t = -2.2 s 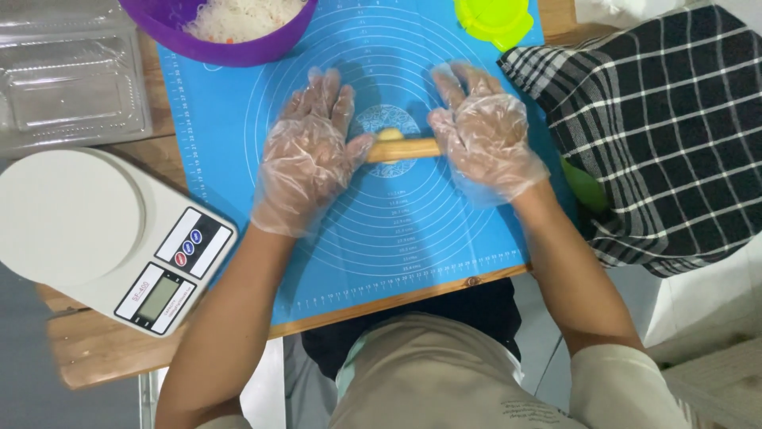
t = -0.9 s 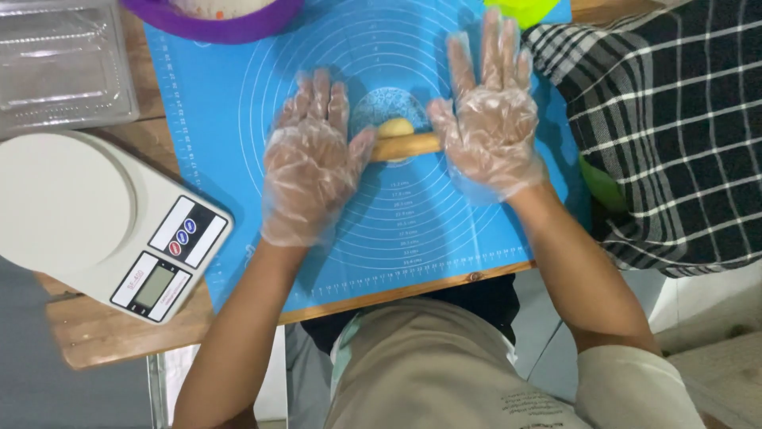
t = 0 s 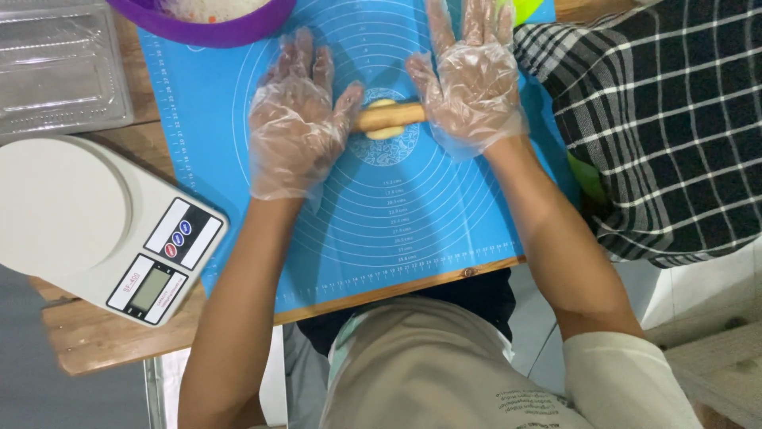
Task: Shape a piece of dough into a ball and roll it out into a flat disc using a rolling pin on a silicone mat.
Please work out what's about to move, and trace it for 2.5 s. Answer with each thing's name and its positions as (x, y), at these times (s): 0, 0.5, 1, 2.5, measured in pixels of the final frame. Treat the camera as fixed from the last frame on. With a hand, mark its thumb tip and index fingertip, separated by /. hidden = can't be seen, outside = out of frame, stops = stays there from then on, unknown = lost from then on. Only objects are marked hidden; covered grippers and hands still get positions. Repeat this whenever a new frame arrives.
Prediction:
wooden rolling pin: (388, 117) (395, 153) (394, 124) (416, 173)
pale yellow dough piece: (382, 120) (390, 143) (388, 125) hidden
left hand: (359, 84)/(321, 40) (365, 142)/(334, 93) (372, 91)/(327, 45) (405, 175)/(395, 176)
right hand: (411, 56)/outside (427, 117)/(444, 51) (425, 62)/(452, 4) (434, 163)/(450, 100)

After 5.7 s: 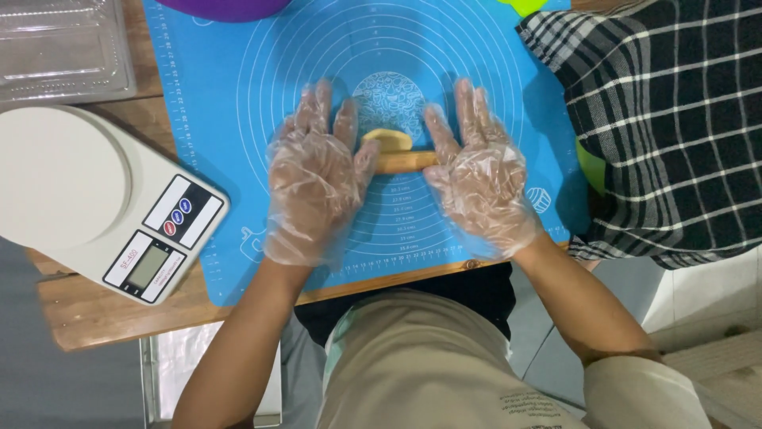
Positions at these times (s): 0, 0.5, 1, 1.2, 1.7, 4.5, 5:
wooden rolling pin: (400, 162) (383, 102) (400, 153) (400, 165) (393, 193) (402, 130) (411, 171)
pale yellow dough piece: (387, 142) (377, 118) (386, 138) (384, 141) (391, 140) (392, 133) hidden
left hand: (375, 144)/(349, 89) (355, 29)/outside (375, 139)/(350, 87) (385, 162)/(364, 111) (390, 123)/(395, 105) (388, 118)/(357, 60) (405, 171)/(399, 129)
right hand: (422, 162)/(426, 105) (415, 49)/outside (429, 149)/(436, 91) (426, 168)/(432, 110) (437, 209)/(426, 169) (426, 98)/(437, 44) (437, 162)/(438, 110)

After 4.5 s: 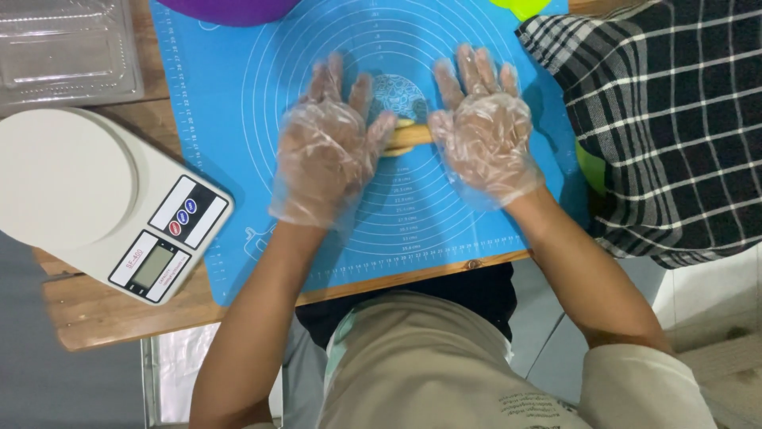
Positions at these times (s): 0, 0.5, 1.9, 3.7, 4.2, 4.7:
wooden rolling pin: (407, 136) (416, 175) (401, 121) (412, 96) (425, 94) (433, 127)
pale yellow dough piece: (398, 138) hidden (390, 124) (401, 98) (421, 79) (429, 105)
left hand: (394, 124)/(364, 68) (412, 176)/(405, 135) (297, 34)/outside (307, 49)/(327, 22) (410, 45)/(385, 70) (424, 101)/(396, 77)
right hand: (431, 104)/(442, 52) (442, 167)/(443, 116) (440, 70)/(460, 10) (501, 29)/outside (524, 62)/outside (468, 96)/(474, 46)

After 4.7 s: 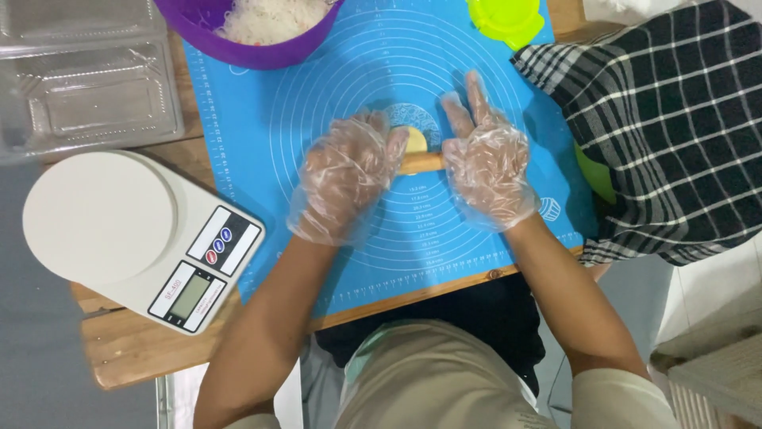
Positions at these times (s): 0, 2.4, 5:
wooden rolling pin: (417, 163) (413, 138) (407, 127)
pale yellow dough piece: (411, 144) (408, 120) (401, 128)
left hand: (406, 141)/(379, 121) (344, 358)/(345, 348) (379, 115)/(355, 86)
right hand: (445, 135)/(446, 93) (441, 109)/(455, 62) (427, 107)/(416, 73)

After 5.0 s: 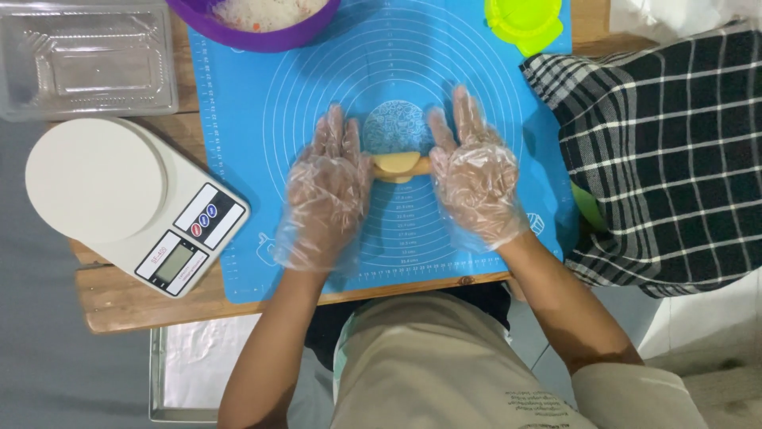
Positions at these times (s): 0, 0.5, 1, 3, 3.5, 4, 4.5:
wooden rolling pin: (402, 167) (402, 122) (427, 163) (422, 132) (422, 166) (418, 149) (419, 138)
pale yellow dough piece: (396, 166) (394, 123) (411, 164) (415, 142) (414, 166) (410, 149) (409, 143)
left hand: (371, 156)/(354, 118) (362, 92)/(349, 57) (403, 175)/(395, 136) (405, 80)/(376, 39) (389, 142)/(371, 96) (395, 113)/(367, 69) (395, 94)/(365, 49)
right hand: (428, 146)/(421, 108) (473, 68)/(472, 15) (446, 139)/(445, 100) (466, 98)/(474, 57) (462, 159)/(475, 112) (456, 123)/(467, 77) (455, 99)/(466, 55)

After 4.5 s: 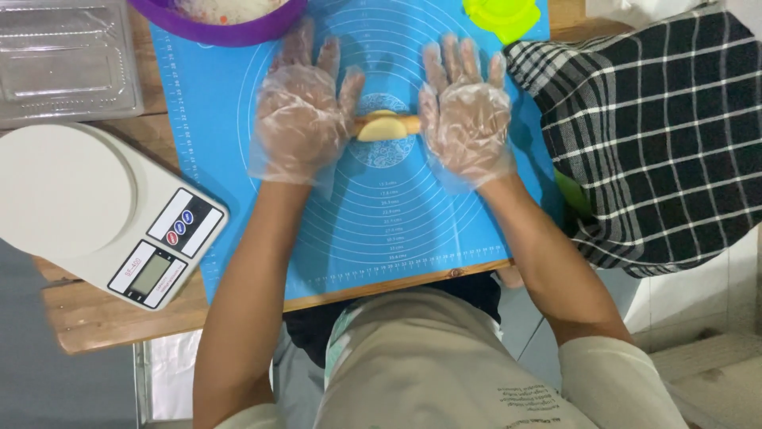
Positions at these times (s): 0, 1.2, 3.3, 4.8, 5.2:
wooden rolling pin: (392, 124) (407, 181) (392, 134) (397, 126) (395, 161)
pale yellow dough piece: (382, 129) (409, 166) (386, 133) (387, 138) (387, 150)
left hand: (364, 78)/(331, 32) (402, 172)/(393, 189) (370, 99)/(341, 51) (372, 83)/(336, 35) (355, 147)/(334, 101)
right hand: (426, 82)/(434, 36) (431, 183)/(445, 133) (423, 123)/(435, 73) (438, 86)/(443, 42) (433, 145)/(442, 96)

